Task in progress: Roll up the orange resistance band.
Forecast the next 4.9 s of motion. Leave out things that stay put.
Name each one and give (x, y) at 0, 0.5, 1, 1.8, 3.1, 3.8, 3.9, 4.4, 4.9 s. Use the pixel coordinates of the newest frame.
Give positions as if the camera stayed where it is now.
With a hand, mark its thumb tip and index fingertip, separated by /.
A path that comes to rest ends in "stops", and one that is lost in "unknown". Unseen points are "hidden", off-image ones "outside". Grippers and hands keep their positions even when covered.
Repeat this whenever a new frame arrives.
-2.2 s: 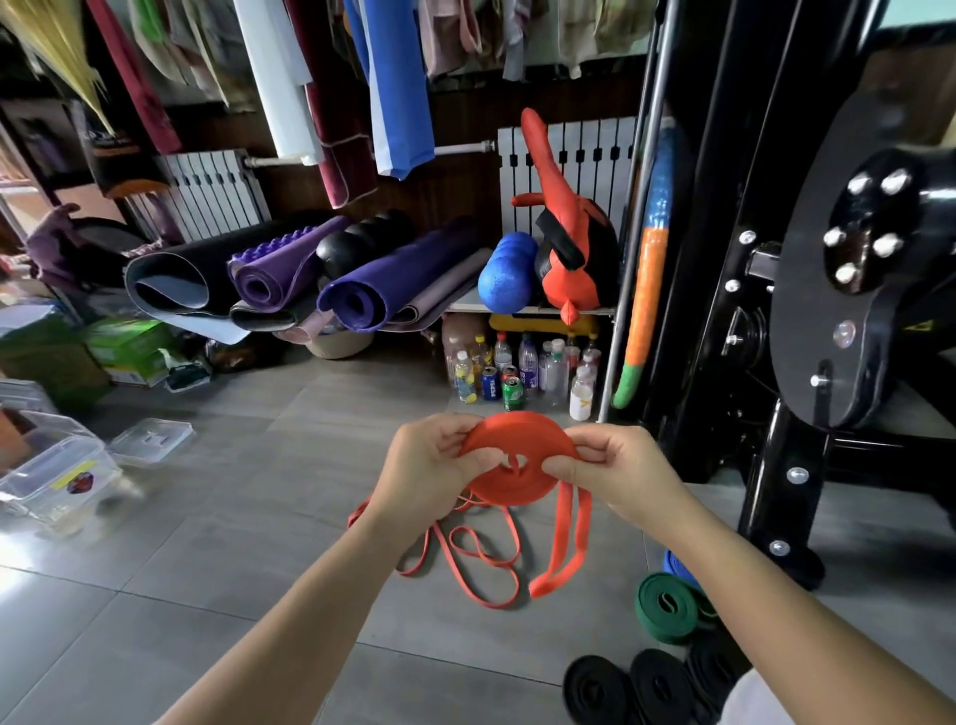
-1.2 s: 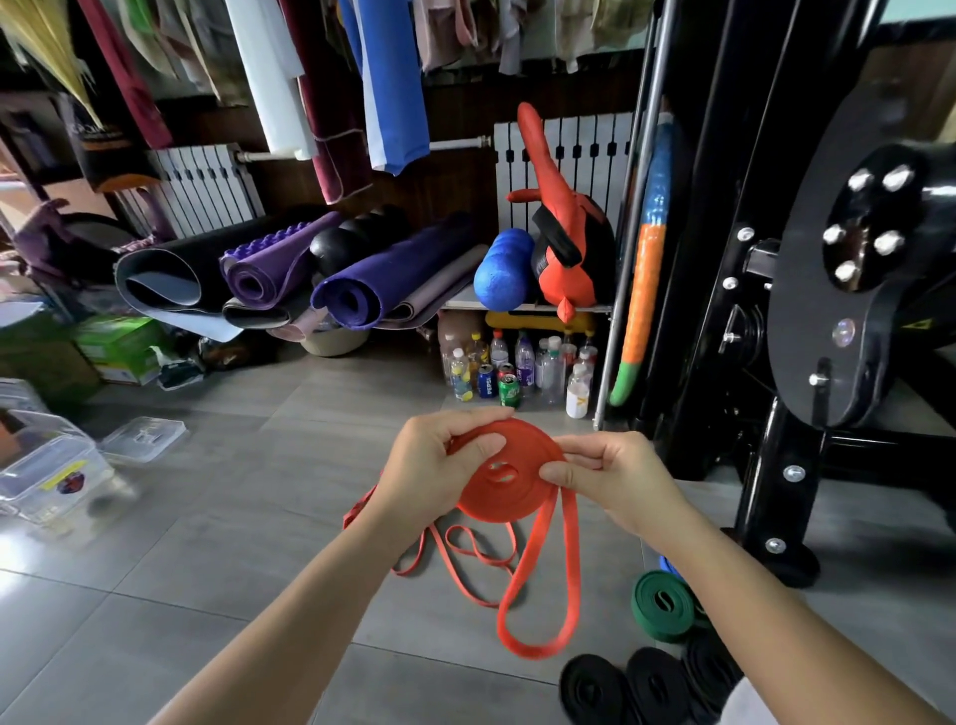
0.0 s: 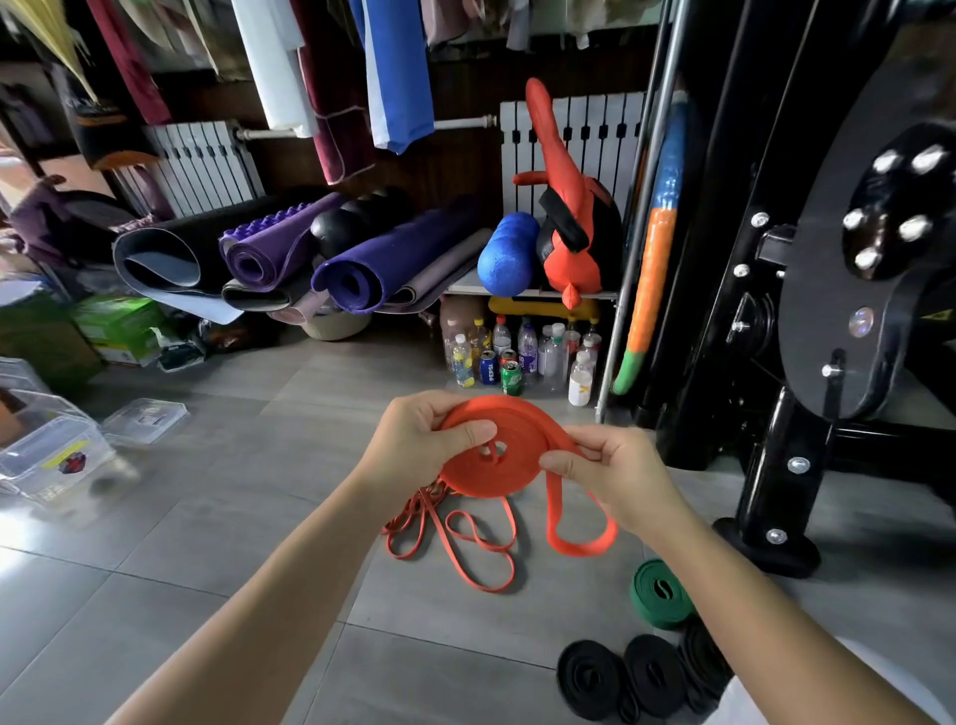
orange resistance band: (496, 447) (503, 491) (503, 499) (479, 446) (491, 460) (498, 451) (498, 453) (497, 482) (494, 464)
left hand: (492, 427)/(498, 408) (518, 467)/(524, 440) (512, 493)/(510, 465) (479, 443)/(459, 396) (488, 456)/(479, 414) (502, 442)/(483, 405) (496, 442)/(483, 406) (514, 456)/(526, 438) (494, 426)/(496, 407)
right hand: (535, 464)/(529, 441) (515, 475)/(510, 466) (510, 483)/(509, 469) (570, 467)/(571, 453) (504, 450)/(499, 414) (529, 457)/(526, 430) (531, 458)/(528, 430) (515, 472)/(510, 454) (541, 440)/(529, 428)

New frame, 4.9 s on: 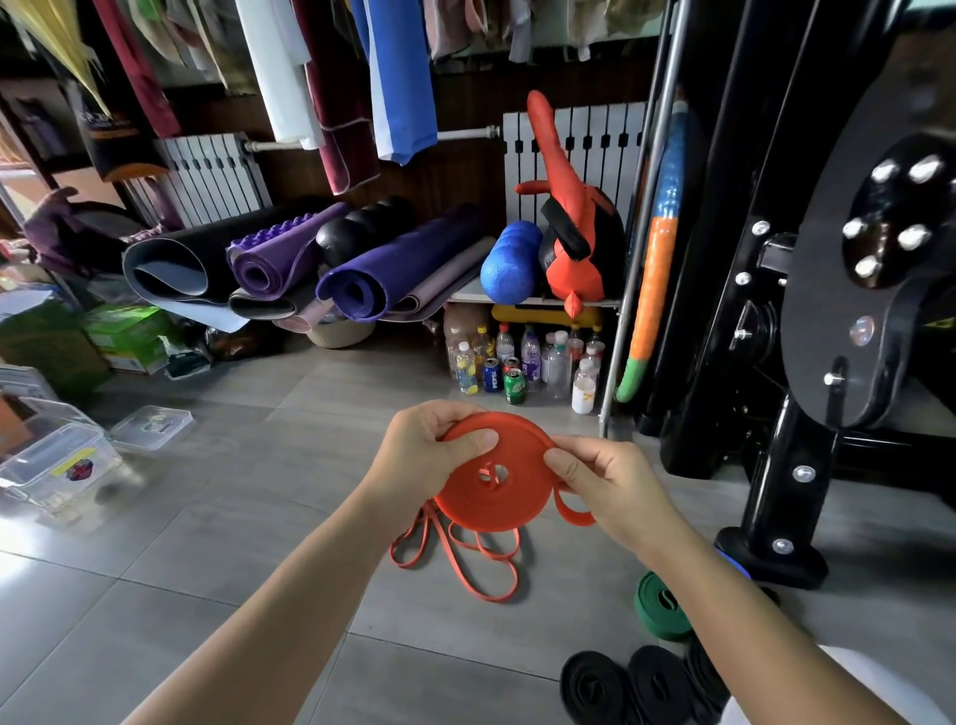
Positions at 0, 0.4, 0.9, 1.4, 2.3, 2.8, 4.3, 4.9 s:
orange resistance band: (494, 472) (500, 482) (494, 482) (504, 506) (507, 501) (491, 520) (527, 521) (602, 578)
left hand: (494, 435)/(496, 416) (496, 444)/(499, 427) (479, 430)/(489, 432) (523, 476)/(533, 464) (507, 455)/(512, 444) (495, 465)/(496, 452) (513, 531)/(521, 523) (583, 588)/(599, 580)
right hand: (541, 449)/(529, 436) (541, 456)/(525, 451) (533, 470)/(524, 452) (520, 485)/(517, 480) (511, 496)/(539, 437) (498, 515)/(545, 468) (532, 533)/(559, 546) (609, 597)/(636, 614)

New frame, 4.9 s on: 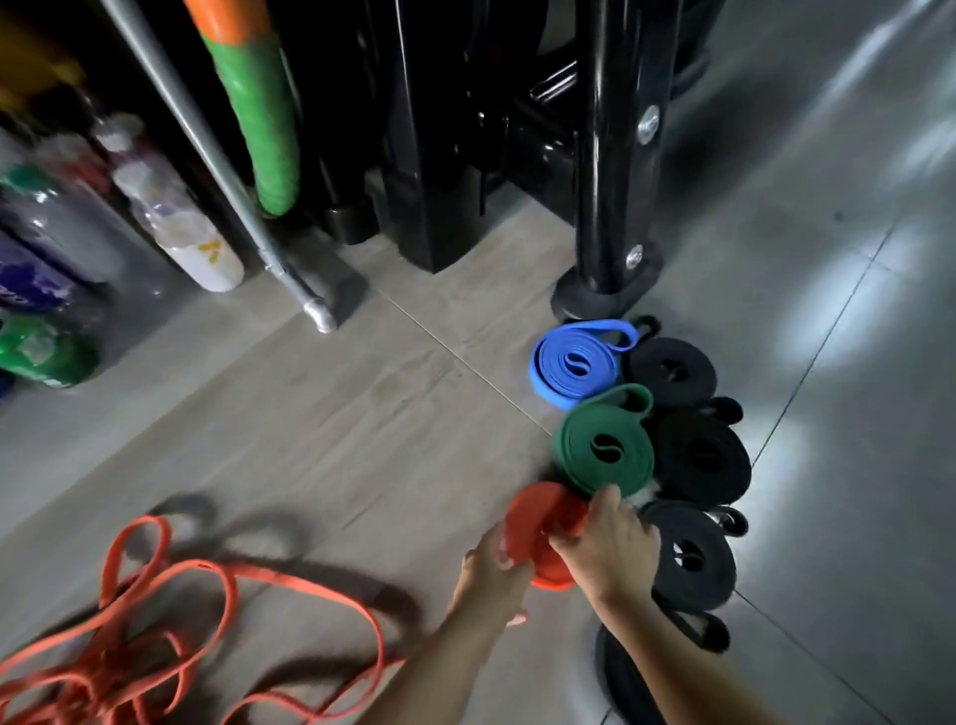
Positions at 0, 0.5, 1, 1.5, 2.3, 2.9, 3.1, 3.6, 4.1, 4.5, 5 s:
orange resistance band: (545, 534) (529, 560) stops
orange resistance band: (254, 628) (254, 628) (254, 628) (275, 683) outside outside (131, 382) (236, 558) (239, 555) (213, 540) (181, 526)
left hand: (527, 566)/(519, 517) (514, 542)/(503, 521) (285, 675)/(291, 653) (239, 711)/(241, 693) unknown
right hand: (551, 525)/(597, 509) (587, 527)/(621, 511) (401, 657)/(398, 621) outside/(266, 664) outside outside outside (192, 633)/(154, 631) (193, 622)/(175, 623) (196, 607)/(181, 611) (125, 597)/(96, 622)

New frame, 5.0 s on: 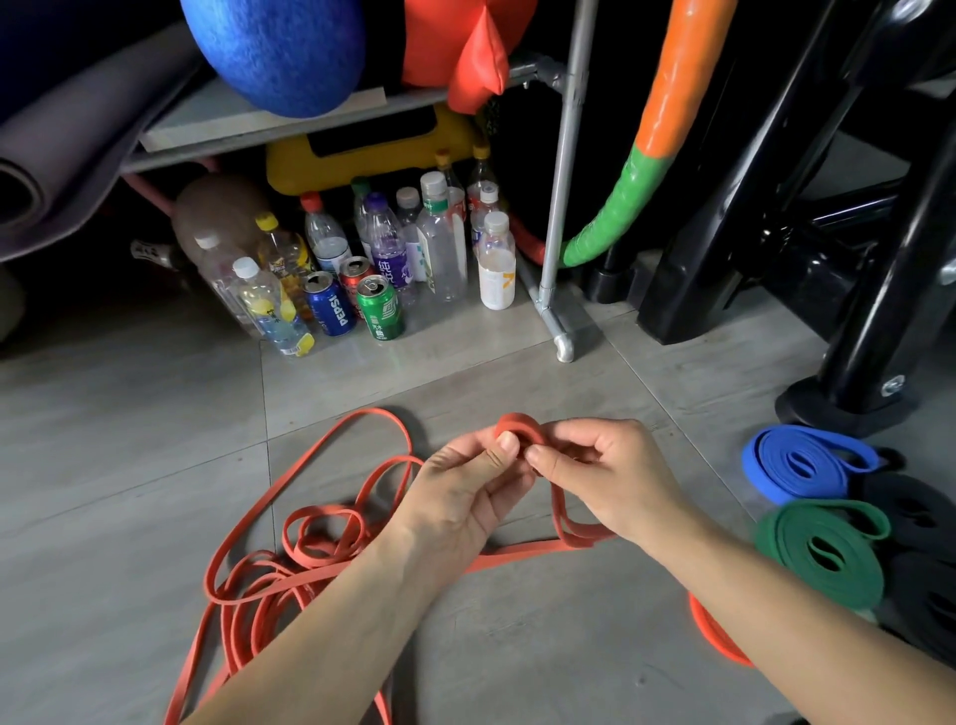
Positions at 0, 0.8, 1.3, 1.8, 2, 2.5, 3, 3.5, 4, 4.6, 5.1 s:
orange resistance band: (520, 435) (527, 437) (535, 461) (536, 456) (534, 475) (536, 454) (524, 460) (522, 481) (516, 471) (520, 484) (510, 460)
left hand: (518, 441)/(529, 437) (530, 452)/(535, 440) (522, 464)/(529, 448) (524, 475)/(531, 448) (530, 481)/(537, 463) (528, 465)/(531, 447) (511, 462)/(528, 450) (524, 490)/(534, 447) (507, 478)/(521, 461) (528, 489)/(551, 409) (498, 454)/(507, 413)
right hand: (525, 450)/(519, 453) (523, 441)/(520, 441) (539, 478)/(533, 463) (540, 464)/(535, 467) (538, 486)/(531, 480) (542, 472)/(539, 475) (533, 482)/(529, 474) (536, 491)/(536, 493) (526, 489)/(525, 482) (528, 501)/(532, 507) (523, 474)/(519, 461)

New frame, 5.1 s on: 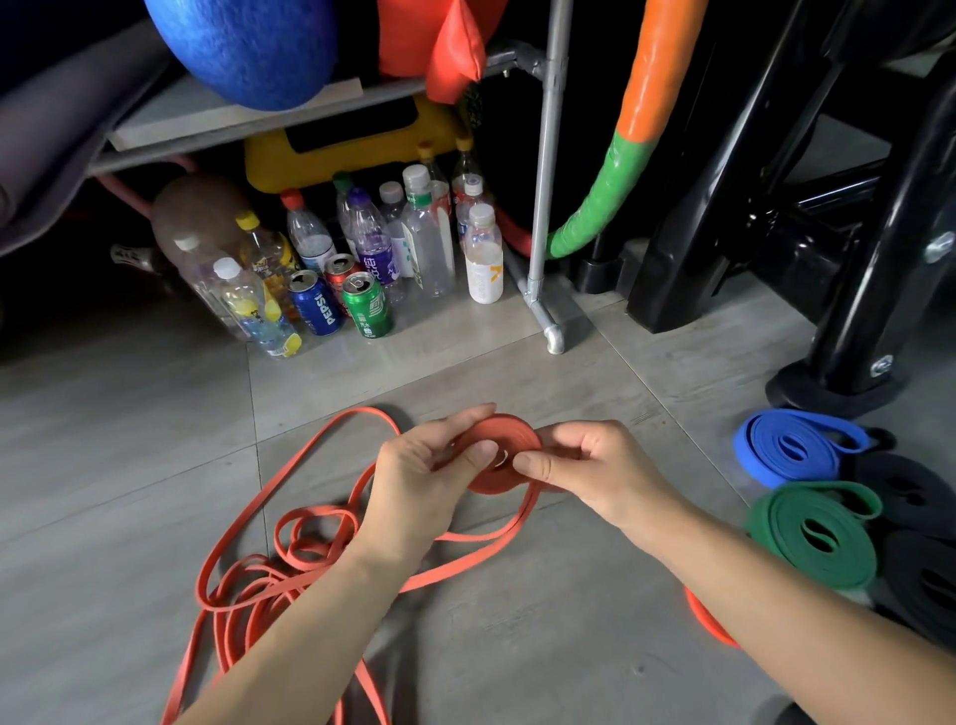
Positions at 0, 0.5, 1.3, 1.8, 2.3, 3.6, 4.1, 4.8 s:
orange resistance band: (499, 453) (502, 489) (461, 410) (373, 376) (348, 378) (496, 476) (499, 476) (502, 461)
left hand: (487, 447)/(494, 405) (497, 479)/(529, 421) (444, 407)/(440, 364) (348, 375)/(327, 325) (320, 377)/(293, 325) (490, 464)/(498, 451) (489, 472)/(502, 454) (490, 460)/(495, 418)
right hand: (511, 466)/(508, 454) (508, 490)/(507, 482) (477, 424)/(480, 430) (451, 427)/(449, 436) (474, 358)/(475, 393) (503, 476)/(497, 462) (502, 484)/(498, 472) (517, 469)/(520, 472)

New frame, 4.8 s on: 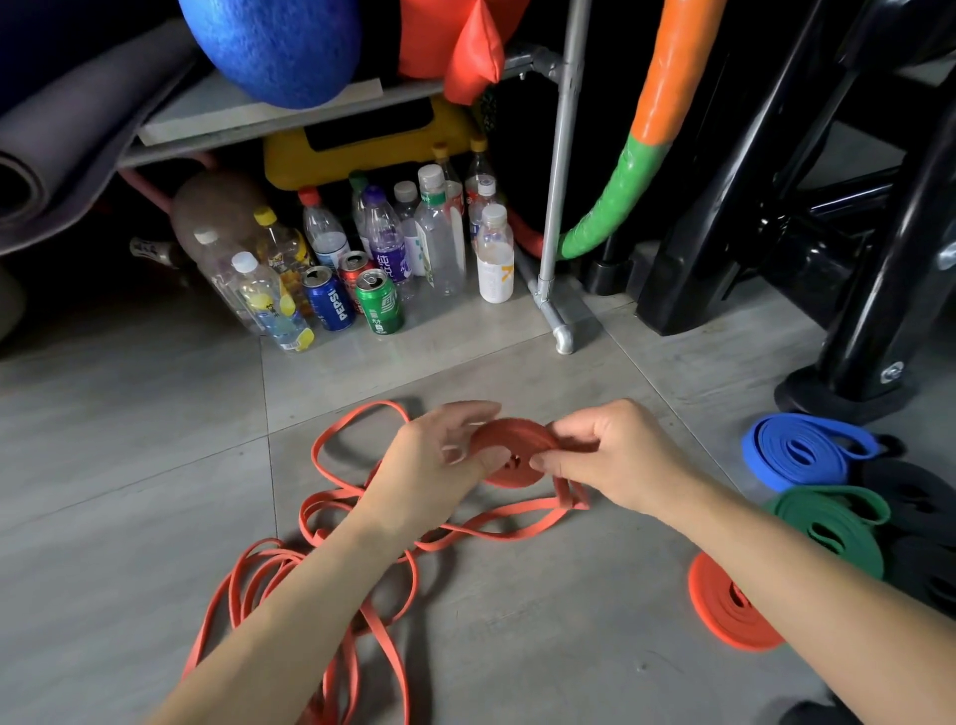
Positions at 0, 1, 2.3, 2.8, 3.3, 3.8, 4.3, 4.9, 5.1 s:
orange resistance band: (512, 453) (516, 483) (505, 491) (486, 440) (500, 475) (485, 412) (481, 371) (511, 477) (497, 441)
left hand: (501, 452)/(506, 411) (510, 472)/(517, 442) (496, 483)/(511, 463) (470, 437)/(478, 418) (499, 476)/(513, 428) (472, 410)/(476, 374) (462, 378)/(455, 346) (509, 447)/(533, 416) (485, 410)/(515, 385)
right hand: (527, 461)/(530, 463) (534, 494)/(552, 498) (509, 483)/(523, 484) (513, 446)/(513, 443) (510, 468)/(522, 476) (524, 420)/(525, 414) (518, 406)/(517, 390) (526, 473)/(522, 454) (525, 460)/(520, 426)

